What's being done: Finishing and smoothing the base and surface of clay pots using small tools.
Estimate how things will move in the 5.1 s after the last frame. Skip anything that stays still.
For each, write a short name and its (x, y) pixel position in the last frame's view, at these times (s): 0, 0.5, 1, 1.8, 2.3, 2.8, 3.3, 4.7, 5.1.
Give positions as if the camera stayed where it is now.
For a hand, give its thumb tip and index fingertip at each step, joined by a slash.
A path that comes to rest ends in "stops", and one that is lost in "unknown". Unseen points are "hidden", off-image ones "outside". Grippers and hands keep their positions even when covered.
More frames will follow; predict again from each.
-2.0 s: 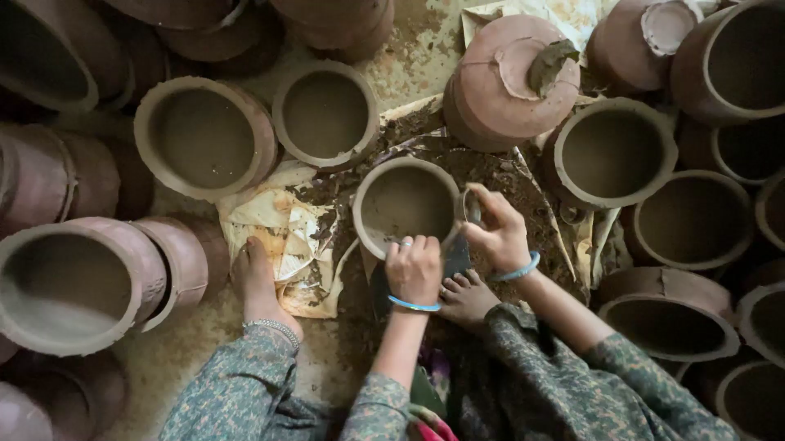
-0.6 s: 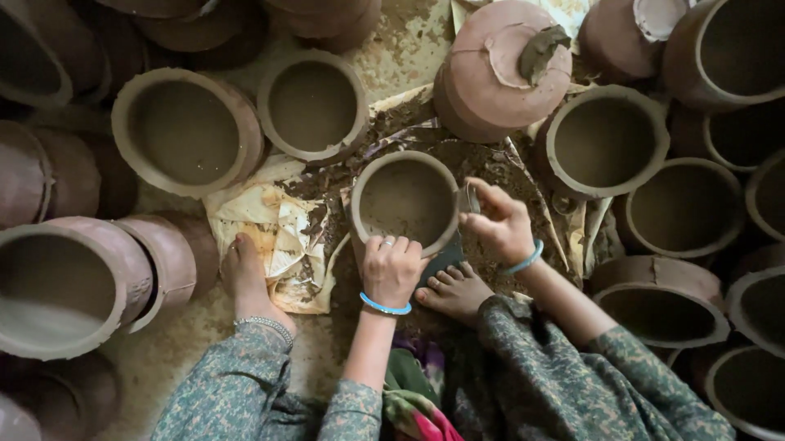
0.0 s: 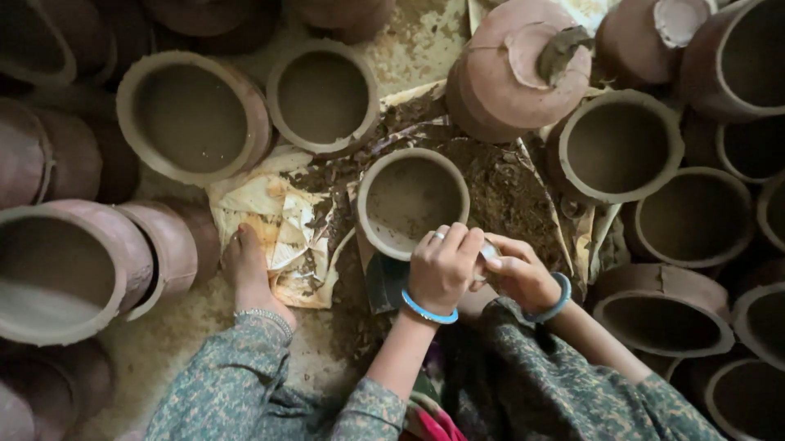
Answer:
ring-shaped scraping tool: (488, 251) (416, 140) (465, 162) (493, 193) (468, 165) (448, 138) (405, 135) (477, 209) (438, 139)
left hand: (480, 247)/(476, 227) (431, 269)/(417, 257) (433, 267)/(418, 263) (412, 227)/(363, 204) (384, 231)/(358, 182) (372, 210)/(363, 154) (365, 205)/(367, 151) (434, 248)/(430, 250) (429, 258)/(414, 223)
right hand: (494, 261)/(467, 244) (445, 306)/(429, 297) (453, 240)/(443, 217) (497, 211)/(492, 181) (478, 180)/(463, 149) (457, 153)/(439, 124) (421, 152)/(391, 126) (471, 229)/(475, 187) (426, 304)/(428, 288)

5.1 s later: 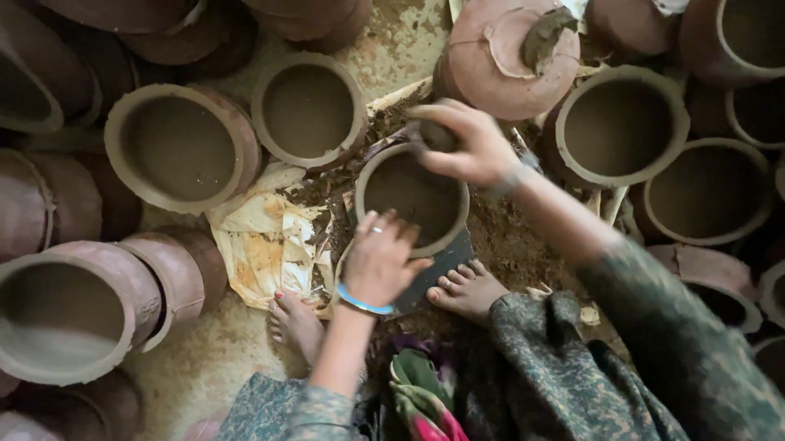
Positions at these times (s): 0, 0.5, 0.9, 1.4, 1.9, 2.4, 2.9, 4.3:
small clay pot: (412, 200) (409, 202) (398, 190) (387, 179) (394, 179) (393, 195) (401, 193) (391, 205)
ring-shaped scraping tool: (434, 136) (416, 138) (459, 167) (429, 124) (409, 121) (458, 210) (443, 149) (450, 196)
left hand: (432, 262)/(414, 228) (399, 262)/(387, 247) (424, 244)/(406, 239) (393, 252)/(385, 208) (410, 242)/(390, 231) (431, 228)/(424, 231) (374, 242)/(371, 235) (405, 265)/(397, 257)
right hand: (437, 305)/(438, 288) (446, 303)/(431, 296) (449, 190)/(453, 148) (447, 298)/(427, 288) (446, 298)/(430, 295) (451, 228)/(459, 187) (436, 171)/(429, 130) (448, 213)/(451, 176)

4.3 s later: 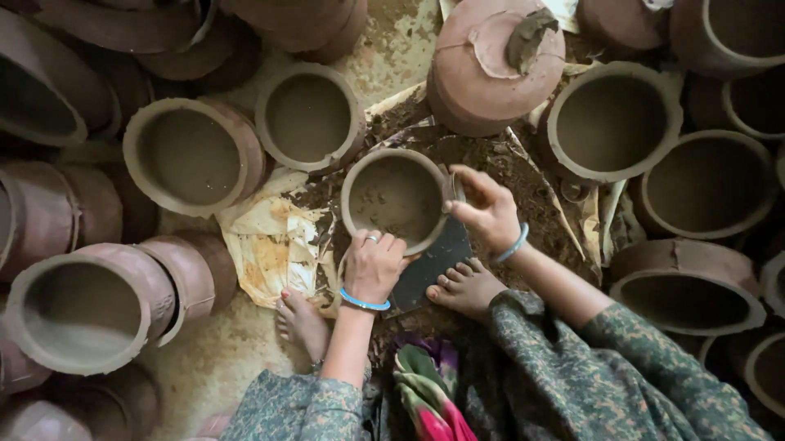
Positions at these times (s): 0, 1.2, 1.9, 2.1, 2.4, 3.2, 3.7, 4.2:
small clay pot: (395, 201) (432, 224) (409, 216) (411, 218) (408, 218) (409, 225) (418, 215) (442, 242)
ring-shaped scraping tool: (453, 191) (467, 158) (411, 220) (416, 220) (478, 214) (463, 227) (440, 275) (453, 166)
left hand: (410, 260)/(401, 252) (414, 246)/(424, 237) (347, 200)/(409, 192) (347, 199)/(405, 190) (391, 201)/(404, 200) (362, 208)/(381, 198) (391, 223)/(406, 221) (425, 269)/(407, 287)
right hand: (451, 207)/(453, 171) (472, 163)/(458, 152) (413, 246)/(396, 188) (421, 250)/(402, 190) (476, 239)/(461, 187) (454, 256)/(439, 201) (421, 295)/(428, 250) (456, 160)/(445, 170)

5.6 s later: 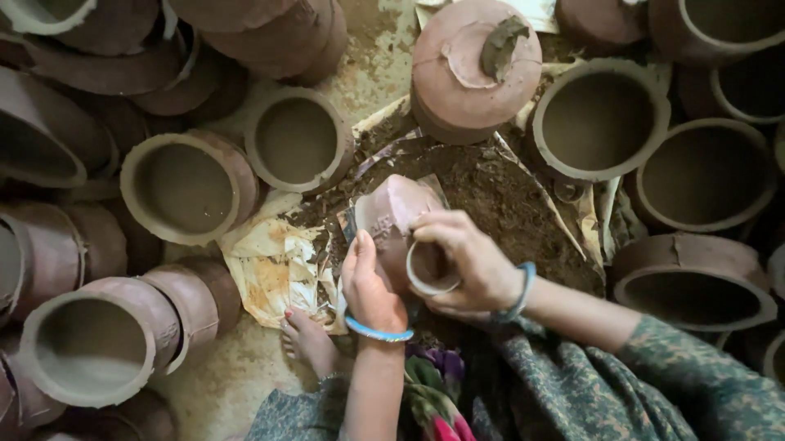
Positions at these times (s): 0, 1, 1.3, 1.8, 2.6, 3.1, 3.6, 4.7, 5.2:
small clay pot: (395, 227) (393, 230) (396, 225) (398, 225) (411, 245) (420, 232) (399, 232) (416, 253) (399, 228)
ring-shaped scraping tool: (433, 266) (406, 208) (423, 208) (454, 266) (409, 230) (485, 177) (430, 220) (426, 182) (397, 222)
left hand: (359, 231)/(377, 219) (374, 235)/(393, 233) (377, 228)/(396, 226) (368, 216)/(384, 208) (437, 259)/(410, 213) (412, 260)/(409, 246) (386, 214)/(395, 213) (389, 242)/(403, 255) (418, 253)/(396, 218)
right hand: (420, 287)/(420, 232) (386, 230)/(399, 182) (406, 225)/(417, 180) (436, 298)/(434, 243) (413, 256)/(390, 204) (478, 172)/(474, 156) (419, 224)/(428, 177) (418, 190)/(412, 173) (395, 250)/(382, 194)

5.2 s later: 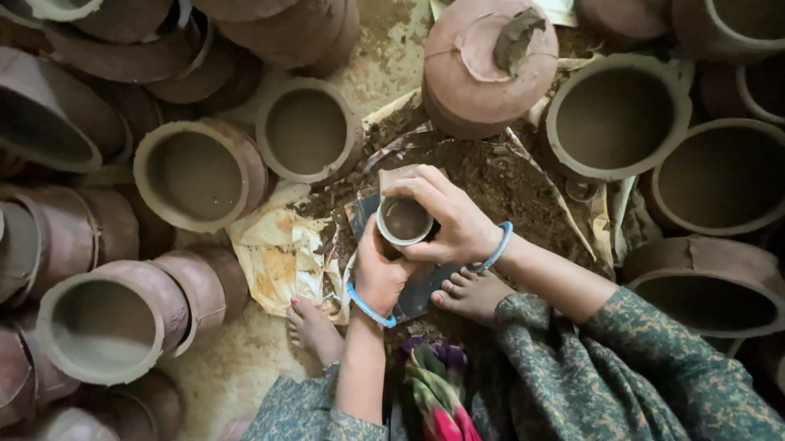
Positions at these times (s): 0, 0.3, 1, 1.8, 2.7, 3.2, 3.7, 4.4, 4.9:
small clay pot: (407, 223) (406, 224) (414, 219) (404, 232) (403, 216) (419, 239) (401, 210) (410, 205) (412, 202)
ring-shaped scraping tool: (405, 218) (403, 220) (493, 213) (425, 223) (422, 226) (415, 166) (432, 227) (431, 225) (432, 262)
left hand: (426, 249)/(405, 213) (437, 257)/(407, 204) (441, 250)/(422, 222) (377, 223)/(391, 215) (374, 209)/(388, 200) (393, 234)/(406, 248) (370, 189)/(383, 180) (378, 204)/(400, 192) (379, 200)/(398, 191)
right hand: (402, 246)/(389, 190) (405, 245)/(388, 192) (493, 240)/(476, 191) (429, 250)/(410, 196) (410, 248)/(416, 197) (404, 182)/(413, 155) (419, 239)/(428, 189) (418, 242)/(425, 193) (427, 272)/(423, 231)

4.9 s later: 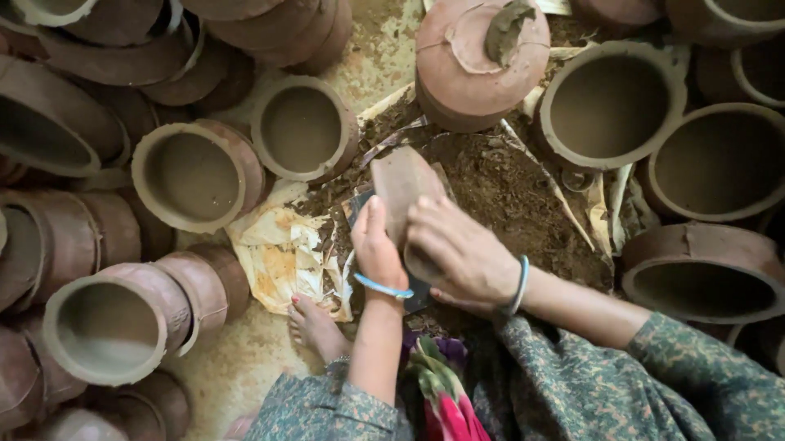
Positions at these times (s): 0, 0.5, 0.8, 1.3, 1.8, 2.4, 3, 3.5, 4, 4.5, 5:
small clay pot: (406, 202) (432, 230) (425, 239) (423, 224) (415, 229) (404, 227) (422, 238) (402, 227) (413, 246) (391, 234) (391, 220)
ring-shaped scraping tool: (426, 262) (433, 164) (449, 194) (426, 232) (477, 230) (425, 234) (422, 198) (430, 262) (418, 168) (412, 212) (409, 260)
left hand: (372, 202)/(391, 192) (403, 242)/(407, 262) (420, 233)/(419, 208) (448, 262)/(424, 211) (434, 254)/(416, 211) (371, 220)/(391, 213) (375, 235)/(400, 218) (360, 227)/(380, 211) (403, 263)/(407, 255) (363, 218)/(377, 215) (339, 221)/(353, 201)
right hand: (422, 272)/(415, 231) (420, 183)/(421, 154) (438, 209)/(441, 165) (424, 256)/(413, 203) (475, 260)/(461, 206) (428, 261)/(413, 206) (412, 221)/(415, 171) (421, 277)/(417, 228) (410, 177)/(410, 163) (398, 227)/(402, 178) (399, 269)/(391, 227)

